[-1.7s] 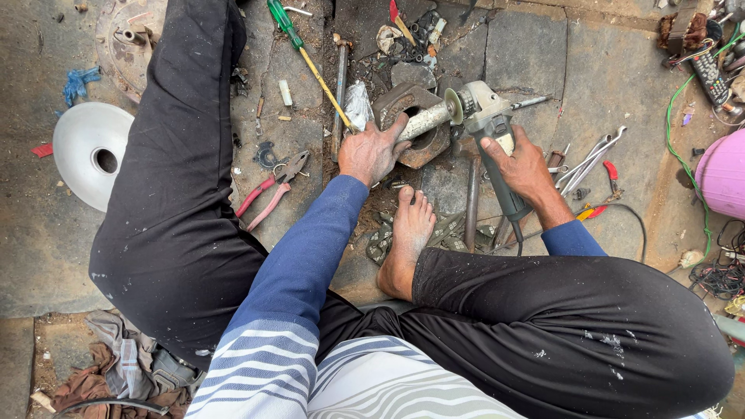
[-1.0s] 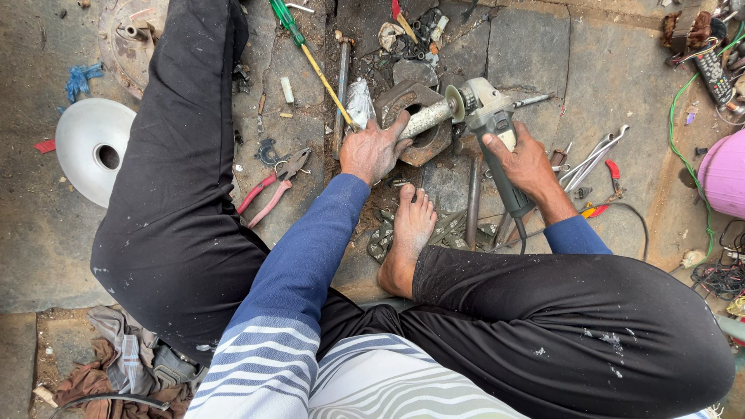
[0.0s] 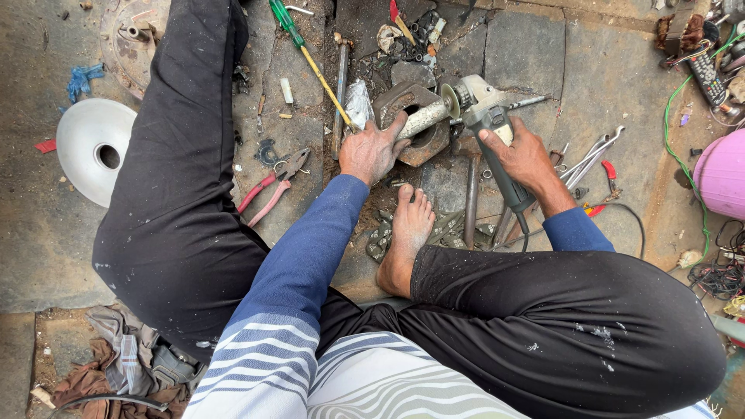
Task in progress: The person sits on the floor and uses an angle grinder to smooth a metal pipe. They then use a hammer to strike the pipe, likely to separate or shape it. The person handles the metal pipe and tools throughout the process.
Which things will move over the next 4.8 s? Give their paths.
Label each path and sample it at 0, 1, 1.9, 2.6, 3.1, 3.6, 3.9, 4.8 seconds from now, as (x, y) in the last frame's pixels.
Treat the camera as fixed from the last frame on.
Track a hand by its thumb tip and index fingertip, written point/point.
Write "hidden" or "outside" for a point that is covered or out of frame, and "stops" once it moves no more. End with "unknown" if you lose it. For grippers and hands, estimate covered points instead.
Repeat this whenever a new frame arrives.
left hand: (409, 142)/(402, 112) (405, 144)/(389, 119) (403, 135)/(379, 121) stops
right hand: (484, 136)/(506, 124) (492, 148)/(501, 145) (484, 144)/(497, 150) (483, 143)/(501, 144) (482, 143)/(510, 136) (481, 143)/(504, 144) stops

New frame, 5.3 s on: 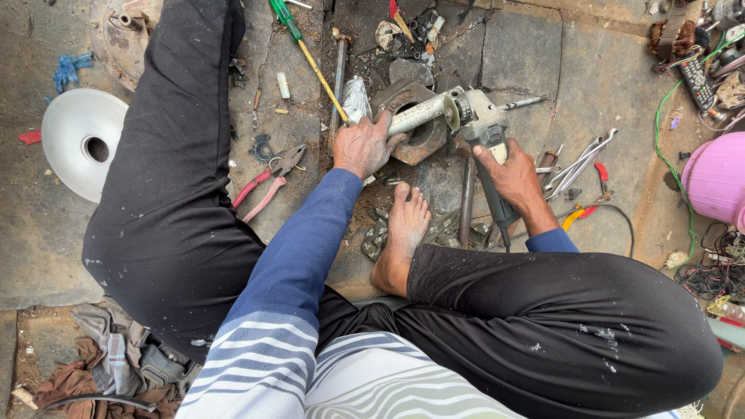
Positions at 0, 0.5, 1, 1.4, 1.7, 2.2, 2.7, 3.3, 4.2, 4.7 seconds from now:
angle grinder: (488, 156) (489, 159) (548, 191) (567, 208) (622, 247) (608, 264) (589, 231) (574, 237) (592, 236) (592, 236)
white metal pipe: (412, 119) (415, 119) (412, 122) (410, 103) (385, 105) (384, 112) (397, 102) (408, 110) (401, 109) (399, 111)
left hand: (403, 135)/(381, 121) (403, 137)/(381, 122) (393, 142)/(370, 123) (385, 132)/(362, 113) (369, 135)/(339, 118) (370, 143)/(343, 120) (374, 137)/(357, 102) (388, 127)/(400, 137) (387, 143)/(368, 117) (377, 143)/(367, 115)
right hand: (477, 150)/(496, 154) (478, 154)/(498, 155) (576, 183)/(541, 188) (562, 211)/(543, 201) (597, 252)/(603, 235) (589, 254)/(583, 250) (573, 223)/(572, 226) (570, 227)/(573, 244) (505, 175)/(528, 170) (473, 174)/(494, 163)

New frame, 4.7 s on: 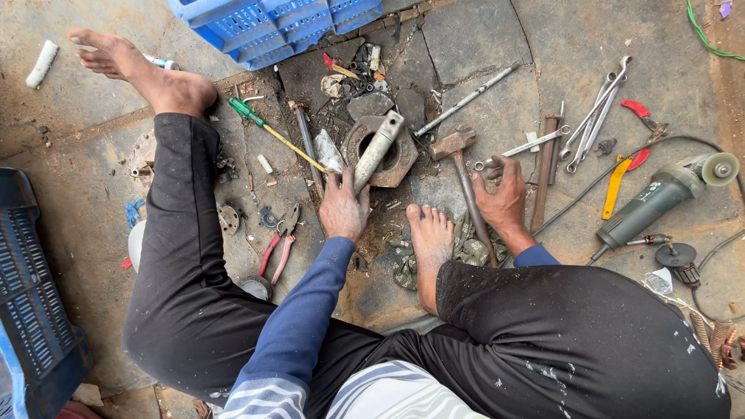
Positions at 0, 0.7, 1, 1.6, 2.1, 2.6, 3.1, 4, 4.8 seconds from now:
white metal pipe: (375, 154) (377, 156) (375, 152) (380, 152) (381, 149) (370, 153) (318, 94) (358, 165) (371, 144)
steel chisel: (309, 145) (309, 145) (309, 145) (309, 145) (309, 145) (309, 145) (309, 145) (309, 145) (275, 135)
left hand: (367, 187)/(349, 169) (369, 187)/(351, 167) (371, 186)/(352, 166) (370, 185)/(353, 164) (372, 182)/(354, 161) (361, 184)/(343, 169) (316, 124)/(295, 122) (356, 201)/(336, 185) (360, 193)/(349, 185)
right hand: (478, 176)/(496, 158) (489, 180)/(507, 166) (529, 175)/(546, 167) (547, 180)/(557, 179) (485, 202)/(502, 197) (451, 199)/(440, 175) outside (313, 288)/(313, 278) (272, 139)/(285, 131)

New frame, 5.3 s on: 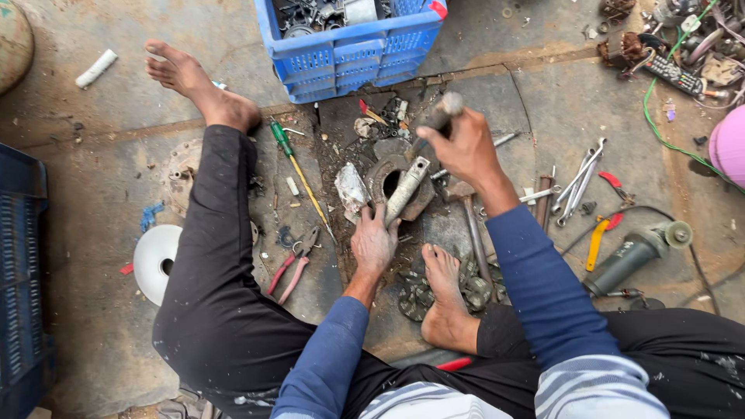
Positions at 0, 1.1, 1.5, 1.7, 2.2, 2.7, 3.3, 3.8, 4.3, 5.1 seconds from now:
steel chisel: (435, 126) (452, 168) (460, 170) (459, 169) (459, 168) (461, 169) (456, 169) (447, 166) (450, 170) (442, 163)
left hand: (399, 222)/(383, 209) (395, 222)/(381, 204) (394, 223)/(381, 204) (394, 223)/(380, 204) (394, 223)/(380, 204) (394, 223)/(380, 204) (393, 222)/(380, 203) (394, 222)/(380, 200) (392, 220)/(379, 196) (396, 217)/(377, 193)
right hand: (417, 133)/(435, 131) (432, 181)/(448, 168) (440, 177)/(454, 170) (440, 178)/(454, 169) (439, 178)/(455, 167) (441, 177)/(455, 168) (438, 177)/(451, 170) (432, 180)/(446, 169) (437, 178)/(450, 169) (431, 178)/(444, 166)

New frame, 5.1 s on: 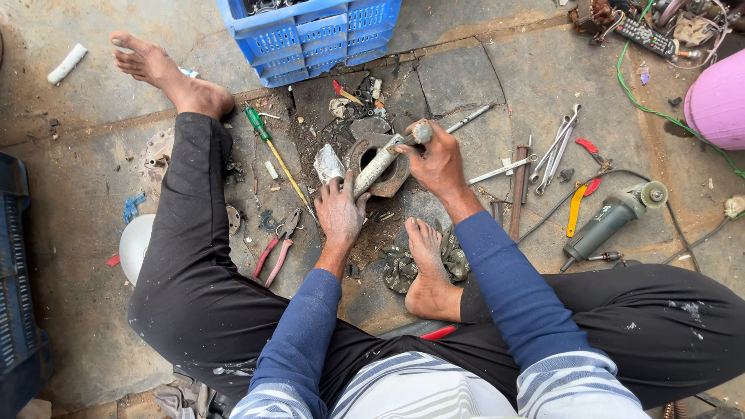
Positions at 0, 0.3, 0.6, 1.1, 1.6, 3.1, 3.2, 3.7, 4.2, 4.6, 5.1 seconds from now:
white metal pipe: (374, 169) (369, 232) stops
rusty hammer: (453, 221) (453, 221) (453, 221) (453, 221) (469, 190) (658, 166) (656, 167) (596, 181) (541, 220) outside (696, 232)
left hand: (369, 195)/(349, 172) (403, 166)/(378, 124) (433, 140)/(425, 107) (418, 142)/(420, 128) (423, 145)/(416, 137) (429, 145)/(419, 137) (430, 147)/(420, 139) (428, 151)/(426, 137) (425, 150)/(420, 139) (428, 147)/(422, 136) (429, 149)/(423, 130)
right hand: (394, 149)/(406, 137) (392, 147)/(405, 134) (400, 147)/(408, 129) (445, 193)/(462, 193) (450, 201)/(455, 195) (535, 136)/(539, 149) (531, 144)/(535, 153) (511, 165)/(501, 165) (482, 188)/(486, 169) (671, 214)/(611, 169) (591, 169)/(561, 181)

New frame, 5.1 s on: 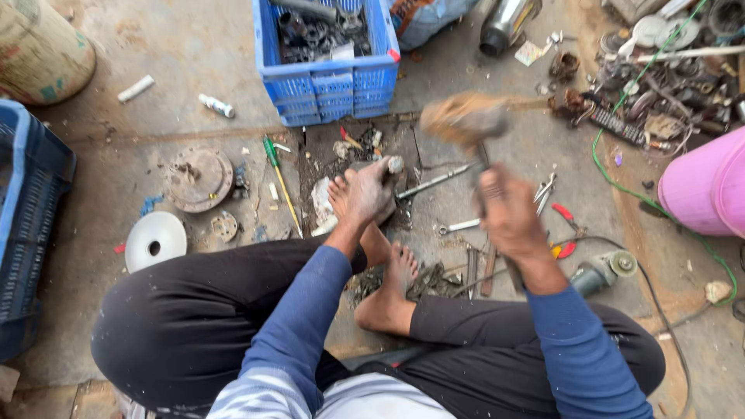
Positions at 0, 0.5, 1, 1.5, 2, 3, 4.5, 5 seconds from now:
steel chisel: (392, 169) (390, 162) (388, 166) (396, 166) (386, 167) (368, 155) (384, 163) (374, 159)
rusty hammer: (481, 157) (435, 161) (429, 172) (524, 168) (460, 168) (458, 171) (448, 137) (435, 157)
left hand: (397, 172)/(393, 156) (395, 173)/(392, 166) (395, 172)/(394, 162) (400, 174)/(398, 166) (390, 177)/(389, 165) (382, 161)/(375, 154) (387, 171)/(382, 156) (381, 171)/(374, 157)
right hand: (490, 170)/(480, 188) (444, 177)/(445, 194) (439, 184)/(449, 185) (499, 196)/(486, 186) (467, 182)/(470, 207) (465, 184)/(468, 206) (461, 173)/(462, 178) (440, 167)/(450, 189)

